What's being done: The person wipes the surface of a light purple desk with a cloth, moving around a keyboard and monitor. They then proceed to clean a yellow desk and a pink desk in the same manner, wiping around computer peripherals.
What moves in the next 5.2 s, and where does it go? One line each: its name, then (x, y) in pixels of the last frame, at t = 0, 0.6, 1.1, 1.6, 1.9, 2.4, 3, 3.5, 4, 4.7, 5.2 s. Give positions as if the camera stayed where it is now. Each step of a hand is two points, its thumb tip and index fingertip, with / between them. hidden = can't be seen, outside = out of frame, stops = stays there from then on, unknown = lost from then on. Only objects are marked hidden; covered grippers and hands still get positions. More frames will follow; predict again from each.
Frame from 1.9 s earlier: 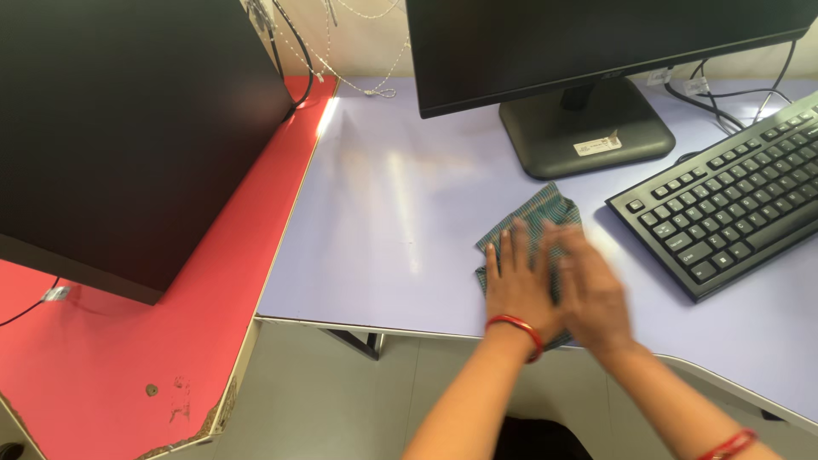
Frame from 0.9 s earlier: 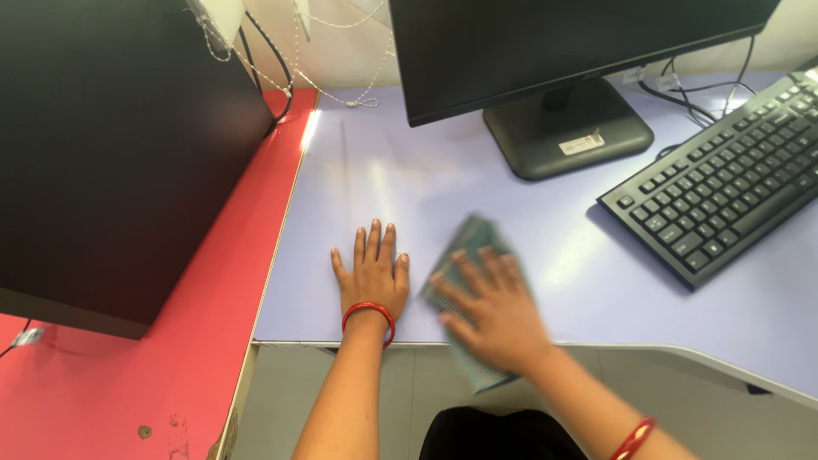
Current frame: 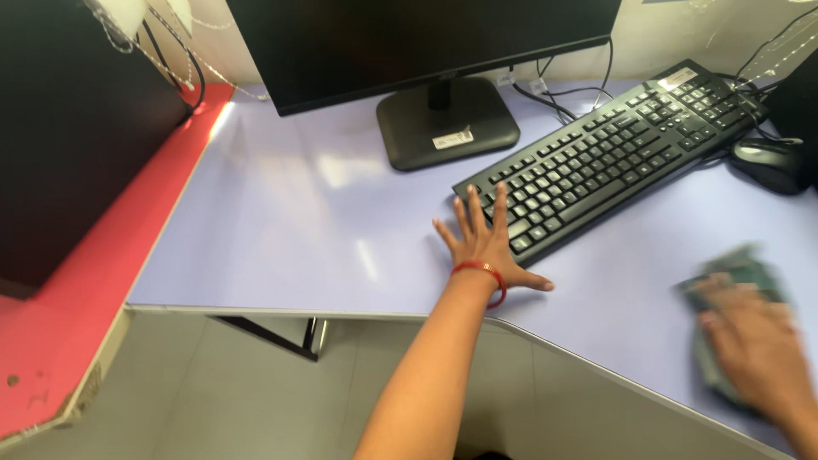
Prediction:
green checked cloth: (738, 319) (720, 328) (739, 331) (727, 326) (718, 328) (705, 282) (651, 247) (623, 174) (684, 158) (739, 256) (771, 281)
black keyboard: (611, 156) (623, 177) (478, 231) (381, 232) (363, 245) (345, 242) (329, 247) stops
tangle of black cables: (569, 100) (569, 100) (569, 100) (569, 100) (569, 100) (569, 100) (569, 100) (676, 147) (626, 179) (642, 163) (642, 163)
left hand: (547, 294)/(492, 185) (536, 289)/(524, 180) (356, 341)/(372, 229) (215, 271)/(240, 212) (376, 245)/(364, 204) (488, 316)/(516, 236) (554, 233)/(517, 205) (554, 235)/(515, 204) (554, 235)/(517, 203) (548, 235)/(512, 204) (546, 234)/(510, 204)
right hand: (701, 325)/(702, 294) (686, 342)/(685, 299) (698, 340)/(706, 301) (694, 330)/(705, 302) (689, 325)/(703, 303) (648, 283)/(660, 246) (638, 247)/(632, 231) (602, 168)/(598, 155) (653, 146)/(656, 135) (699, 255)/(704, 234) (679, 278)/(689, 248)

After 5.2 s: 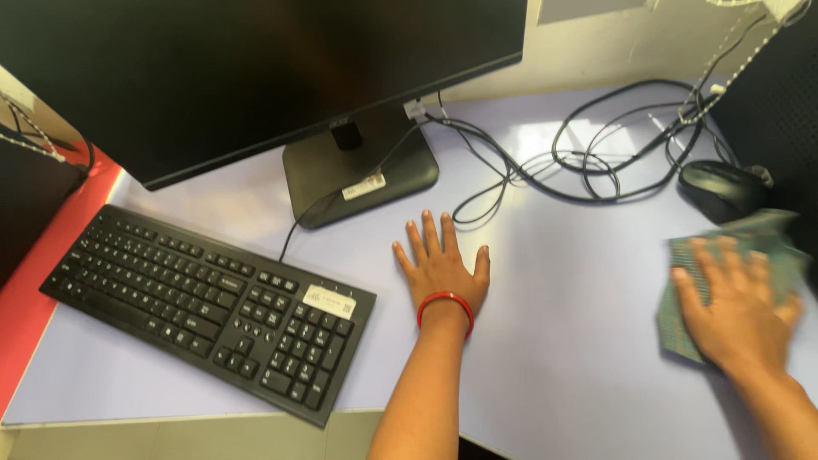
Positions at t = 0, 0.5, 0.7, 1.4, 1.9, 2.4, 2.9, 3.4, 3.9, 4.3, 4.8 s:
green checked cloth: (729, 287) (669, 340) (757, 329) (772, 441) (617, 302) (572, 316) (756, 374) (796, 420) outside (725, 413) (716, 384)
left hand: (481, 250)/(442, 216) (474, 262)/(443, 229) (503, 300)/(459, 268) (593, 326)/(541, 289) (538, 349)/(494, 298) (504, 338)/(490, 294) (512, 335)/(494, 292) (598, 364)/(546, 330) (628, 385)/(568, 355) (612, 375)/(561, 343) (467, 338)/(426, 305)
right hand: (631, 285)/(642, 250) (620, 358)/(614, 306) (693, 341)/(689, 287) outside/(722, 410) (601, 329)/(580, 286) (549, 339)/(532, 293) (701, 402)/(675, 349) outside/(720, 412) outside (714, 449)/(674, 393) (692, 402)/(659, 350)

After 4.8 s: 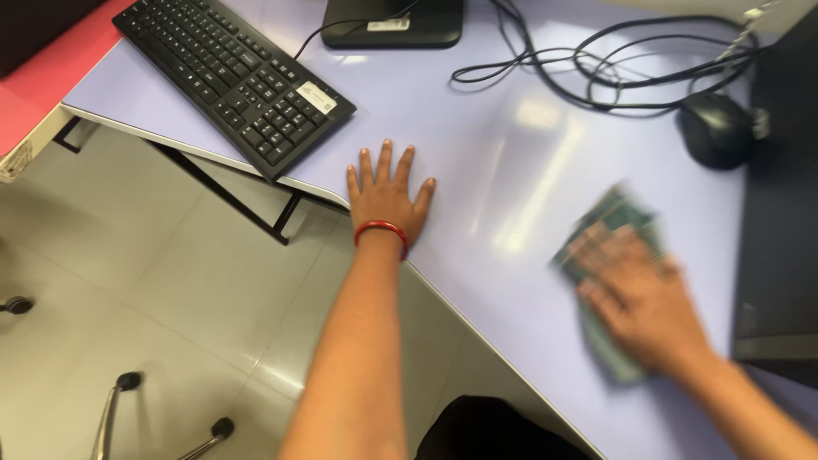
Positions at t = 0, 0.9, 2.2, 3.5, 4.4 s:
green checked cloth: (613, 279) (526, 166) (543, 155) (627, 194) (549, 164)
left hand: (430, 182)/(408, 146) (430, 181)/(412, 150) (401, 155)/(395, 124) (392, 147)/(381, 115) (391, 141)/(383, 110)
right hand: (587, 287)/(583, 241) (496, 176)/(497, 138) (525, 144)/(564, 124) (586, 199)/(610, 164) (509, 165)/(536, 132)

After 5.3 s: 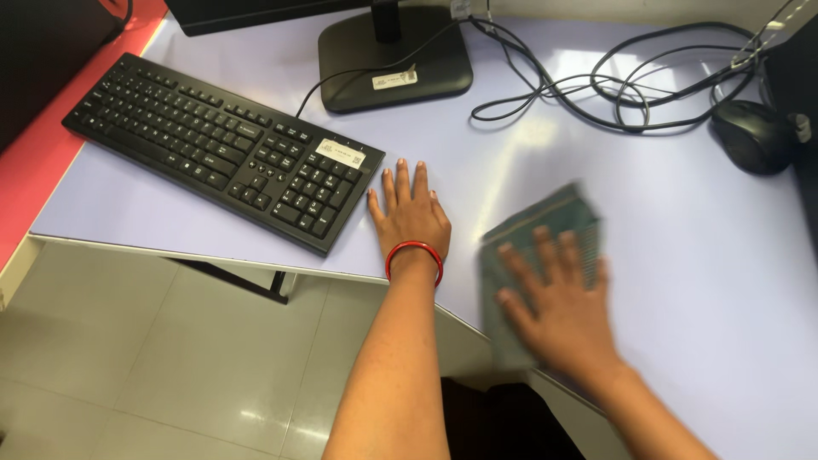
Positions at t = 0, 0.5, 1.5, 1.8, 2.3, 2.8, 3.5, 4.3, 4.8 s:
green checked cloth: (539, 271) (735, 280) (502, 190) (649, 200) (583, 321) (611, 254) (482, 201) (533, 281) (668, 198)
right hand: (509, 298)/(512, 249) (681, 283)/(706, 238) (473, 215)/(471, 178) (606, 209)/(617, 170) (548, 352)/(546, 301) (574, 274)/(583, 227) (461, 222)/(463, 179) (508, 307)/(509, 257) (616, 205)/(637, 164)

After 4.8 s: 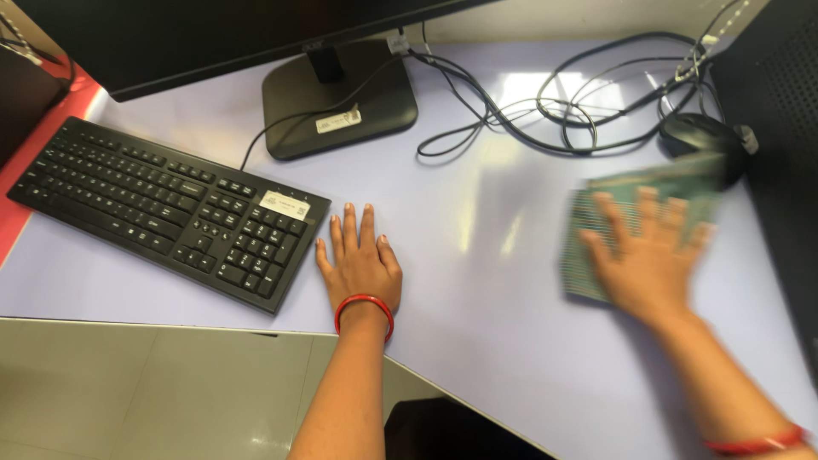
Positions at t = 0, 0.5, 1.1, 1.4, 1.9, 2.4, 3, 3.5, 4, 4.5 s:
green checked cloth: (635, 230) (518, 228) (495, 312) (638, 393) (522, 251) (452, 222) (474, 222) (467, 240) (527, 149) (481, 183)
tangle of black cables: (562, 109) (562, 109) (562, 109) (562, 109) (562, 109) (562, 109) (562, 109) (562, 109) (585, 76) (594, 83)
left hand: (380, 240)/(366, 206) (381, 246)/(367, 212) (379, 243)/(366, 210) (379, 245)/(365, 212) (384, 257)/(368, 222) (455, 242)/(438, 198) (514, 229)/(495, 172) (504, 261)/(507, 205) (575, 149)/(551, 100) (528, 191)/(519, 135)
right hand: (583, 239)/(602, 195) (485, 250)/(489, 204) (464, 343)/(465, 291) (596, 421)/(598, 357) (482, 273)/(490, 226) (471, 220)/(474, 180) (559, 221)/(573, 186) (575, 218)/(593, 193) (670, 215)/(717, 215) (696, 242)/(718, 188)

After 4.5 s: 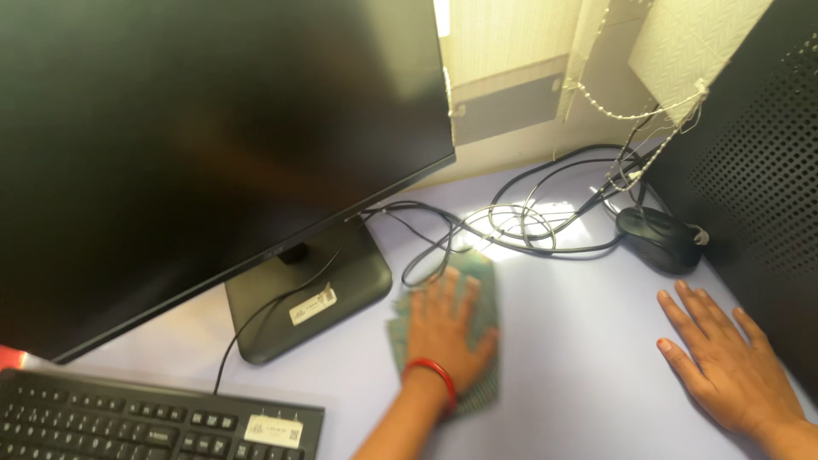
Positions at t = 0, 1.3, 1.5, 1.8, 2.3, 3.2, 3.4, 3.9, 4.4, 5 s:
green checked cloth: (447, 332) (466, 281) (505, 243) (403, 292) (451, 447) outside outside outside outside outside
tangle of black cables: (524, 220) (518, 198) (511, 197) (495, 208) (512, 235) stops
left hand: (496, 331)/(470, 275) (518, 271)/(488, 224) (556, 255)/(526, 204) (456, 287)/(426, 239) (510, 455)/(475, 378) outside outside outside outside outside
right hand: (662, 348)/(659, 292) (588, 306)/(602, 264) (586, 303)/(601, 261) (558, 301)/(570, 262) (596, 338)/(592, 314) outside/(649, 445) outside outside outside outside

